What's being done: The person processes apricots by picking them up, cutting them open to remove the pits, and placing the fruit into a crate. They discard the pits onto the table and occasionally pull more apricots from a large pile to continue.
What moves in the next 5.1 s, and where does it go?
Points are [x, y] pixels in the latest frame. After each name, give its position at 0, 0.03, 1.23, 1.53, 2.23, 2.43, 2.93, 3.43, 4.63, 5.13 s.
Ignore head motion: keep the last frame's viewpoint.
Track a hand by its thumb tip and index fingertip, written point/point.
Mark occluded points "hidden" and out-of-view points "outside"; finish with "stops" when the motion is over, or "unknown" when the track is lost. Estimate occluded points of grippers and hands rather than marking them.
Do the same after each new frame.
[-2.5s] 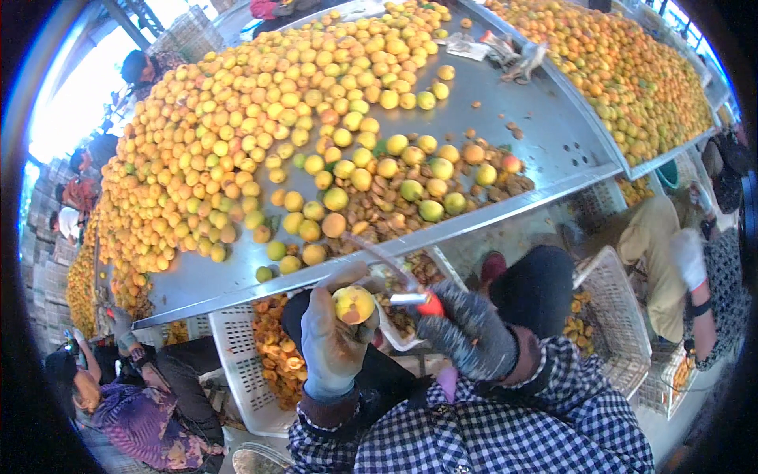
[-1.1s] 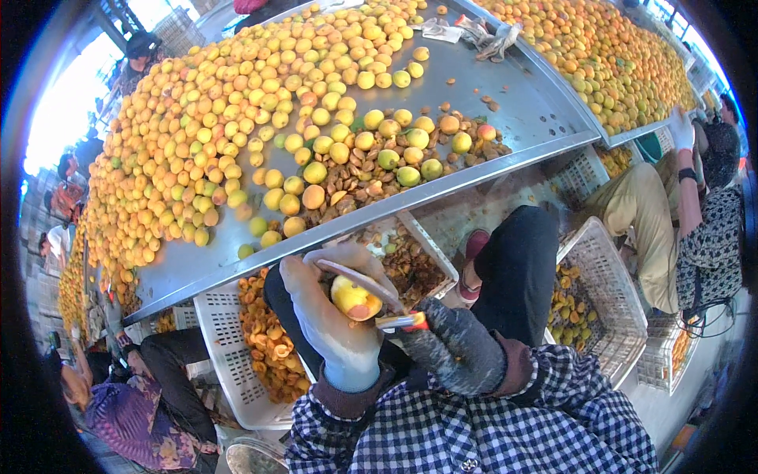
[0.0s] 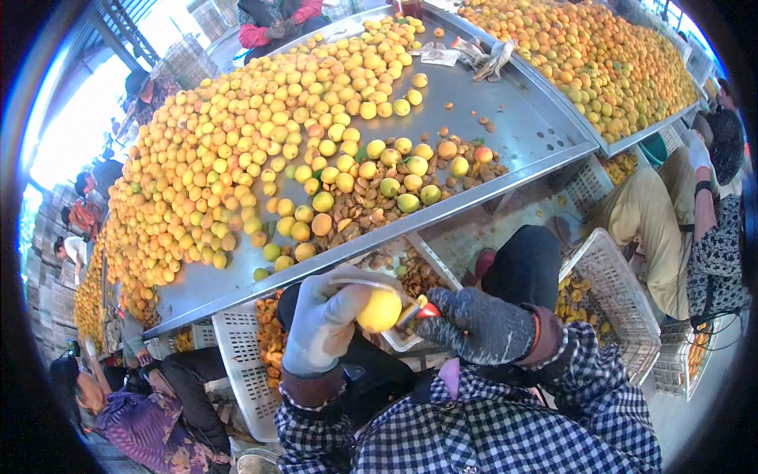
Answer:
red-handled curved knife: [412, 306] [413, 300] [370, 197] [369, 183] [362, 194] [368, 193] [338, 180] [326, 187] [359, 192] [387, 176]
yellow apricot: [378, 308] [378, 301] [346, 195] [336, 173] [341, 190] [349, 193] [322, 162] [310, 173] [339, 186] [370, 182]
left hand: [363, 304]/[393, 288] [351, 299]/[387, 280] [359, 178]/[360, 182] [324, 167]/[342, 163] [356, 177]/[351, 179] [363, 182]/[362, 181] [298, 156]/[328, 149] [293, 164]/[317, 160] [333, 178]/[342, 173] [366, 180]/[368, 166]
right hand: [420, 341]/[412, 323] [419, 339]/[410, 321] [383, 214]/[393, 201] [370, 196]/[386, 184] [377, 212]/[385, 198] [381, 208]/[391, 197] [335, 203]/[350, 194] [341, 214]/[339, 194] [367, 203]/[377, 202] [377, 195]/[379, 177]

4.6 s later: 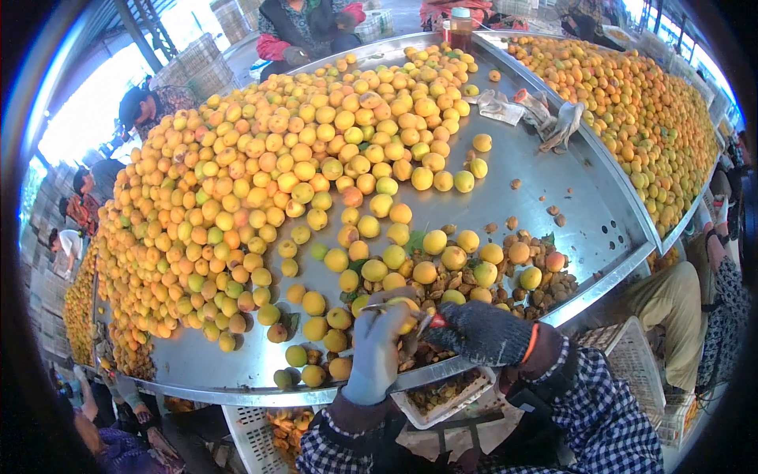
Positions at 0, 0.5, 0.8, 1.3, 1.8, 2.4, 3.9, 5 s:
red-handled curved knife: [423, 318] [471, 316] [474, 282] [477, 268] [575, 263] [564, 324] [515, 268] [497, 357]
yellow apricot: [402, 314] [446, 319] [445, 316] [440, 306] [426, 318] [439, 334] [435, 335] [419, 345]
left hand: [396, 306]/[403, 292] [443, 320]/[441, 290] [448, 339]/[448, 280] [447, 325]/[440, 274] [429, 320]/[425, 285] [459, 344]/[454, 309] [451, 343]/[446, 317] [407, 304]/[415, 288]
right hand: [436, 339]/[443, 329] [456, 342]/[460, 316] [462, 310]/[457, 305] [458, 302]/[467, 295] [535, 291]/[532, 272] [511, 333]/[507, 321] [473, 292]/[470, 292] [461, 348]/[455, 336]

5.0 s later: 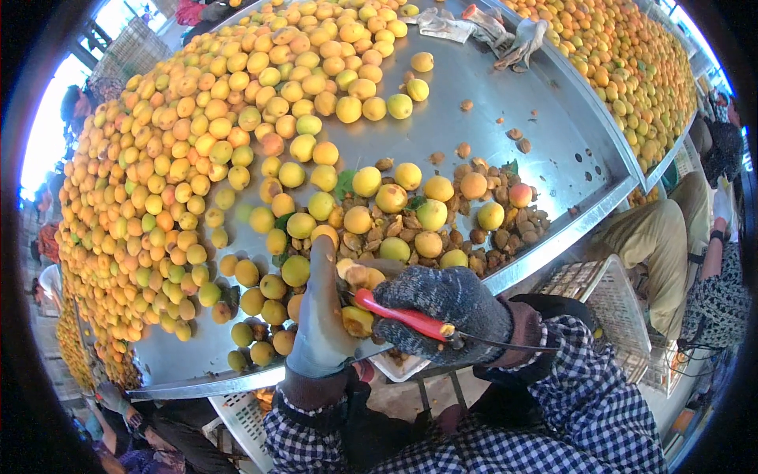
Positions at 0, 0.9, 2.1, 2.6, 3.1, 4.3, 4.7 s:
red-handled curved knife: [444, 331] [444, 204] [436, 212] [410, 229] [416, 204] [500, 293] [540, 420]
red-blushed orange apricot: hidden hidden [238, 140] [264, 151] [299, 198] [309, 428] outside
left hand: [333, 265]/[347, 241] [221, 403]/[198, 391] [233, 146]/[208, 125] [269, 142]/[255, 134] [315, 209]/[289, 196] [331, 411]/[273, 399] outside
right hand: [396, 323]/[387, 307] [444, 242]/[445, 230] [430, 239]/[436, 218] [404, 253]/[411, 231] [417, 236]/[435, 220] [490, 334]/[479, 317] [522, 443]/[516, 430]

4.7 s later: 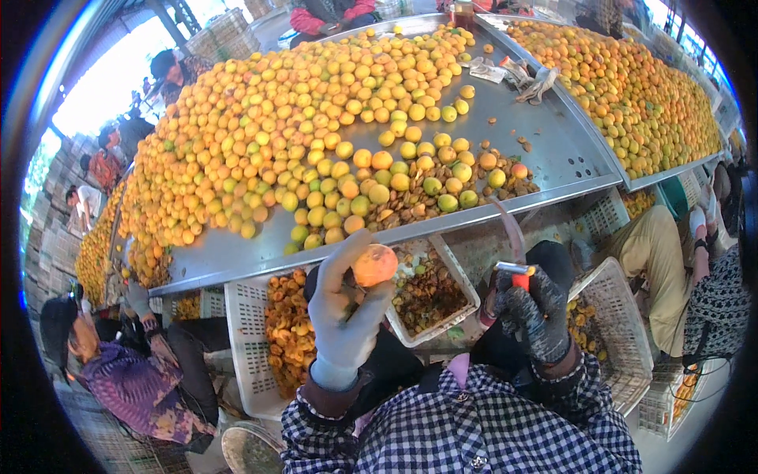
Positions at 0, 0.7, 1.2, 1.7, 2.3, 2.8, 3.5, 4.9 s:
red-handled curved knife: [519, 268] [462, 309] [473, 298] [463, 317] [430, 323] [419, 288] [461, 294] [419, 221]
red-blushed orange apricot: [374, 265] [376, 334] [454, 320] [430, 311] [409, 307] [394, 283] [459, 272] [393, 202]
left hand: [390, 290]/[357, 237] [350, 342]/[377, 295] [454, 330]/[451, 289] [433, 315]/[436, 293] [384, 286]/[413, 286] [363, 262]/[386, 256] [449, 260]/[415, 210] [407, 203]/[393, 193]
right hand: [508, 296]/[501, 280] [459, 342]/[450, 324] [468, 329]/[472, 307] [458, 344]/[462, 325] [421, 342]/[439, 323] [428, 309]/[407, 310] [459, 323]/[466, 304] [418, 245]/[430, 230]

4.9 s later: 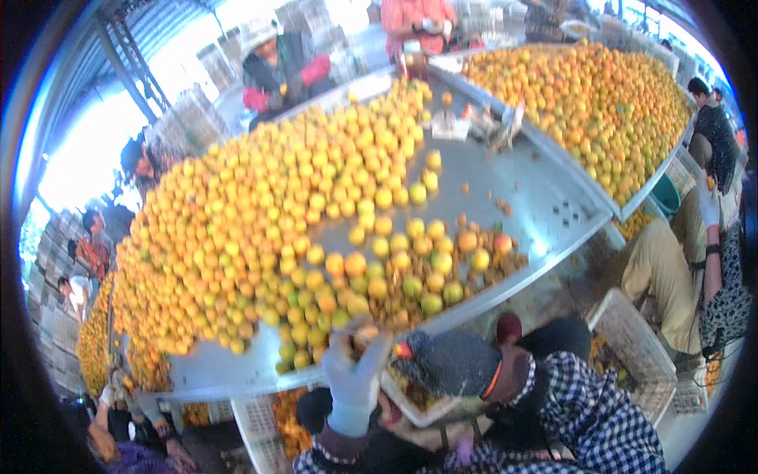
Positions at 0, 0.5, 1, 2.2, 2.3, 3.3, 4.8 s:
red-handled curved knife: [396, 348] [394, 304] [396, 302] [380, 284] [378, 287] [378, 296] [451, 288]
red-blushed orange apricot: [365, 339] [373, 298] [363, 290] [356, 282] [351, 282] [357, 282] [355, 299]
left hand: [379, 336]/[364, 323] [383, 294]/[376, 283] [363, 295]/[353, 275] [345, 281]/[352, 277] [337, 280]/[347, 275] [353, 272]/[358, 263] [366, 293]/[327, 258]
right hand: [399, 376]/[410, 353] [407, 316]/[411, 301] [398, 323]/[407, 306] [395, 321]/[390, 306] [391, 321]/[386, 306] [385, 315]/[394, 298] [413, 301]/[412, 283]

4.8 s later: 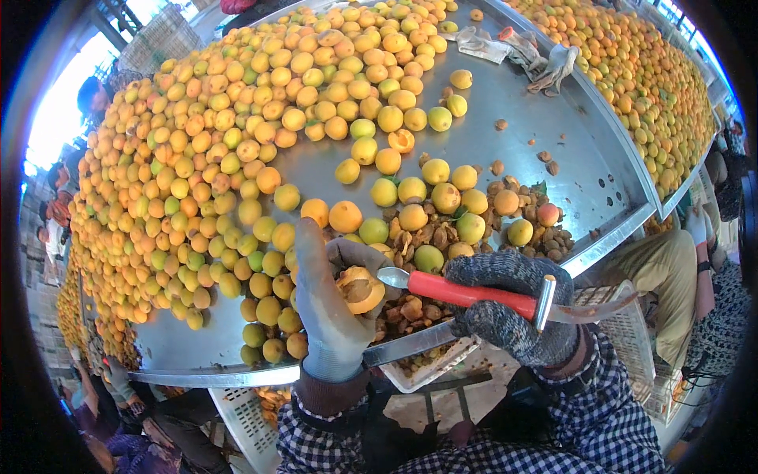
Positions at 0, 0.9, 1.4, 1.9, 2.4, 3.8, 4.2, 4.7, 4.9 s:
red-handled curved knife: [539, 308] [517, 317] [476, 255] [475, 359] [460, 324] [512, 224] [492, 221] [473, 220] [467, 225]
red-blushed orange apricot: [360, 289] [354, 295] [357, 307] [345, 275] [352, 273] [232, 467] hidden hidden hidden
apricot half: [402, 141] [402, 141] [402, 141] [402, 141] [402, 141] outside hidden hidden hidden
orange apricot: [315, 212] [315, 212] [315, 212] [315, 212] [315, 212] [315, 212] [315, 212] [318, 207] [273, 199]
left hand: [375, 270]/[312, 217] [336, 228]/[373, 233] [384, 294]/[373, 250] [288, 224]/[346, 237] [315, 226]/[351, 232] [224, 458]/[225, 453] [244, 390]/[211, 374] [319, 216]/[320, 187] [298, 211]/[282, 182]
right hand: [472, 320]/[469, 282] [440, 324]/[434, 296] [414, 273]/[411, 277] [416, 353]/[415, 306] [436, 320]/[445, 281] [485, 252]/[485, 247] [480, 254]/[485, 247] [472, 246]/[489, 228] [470, 255]/[487, 239]

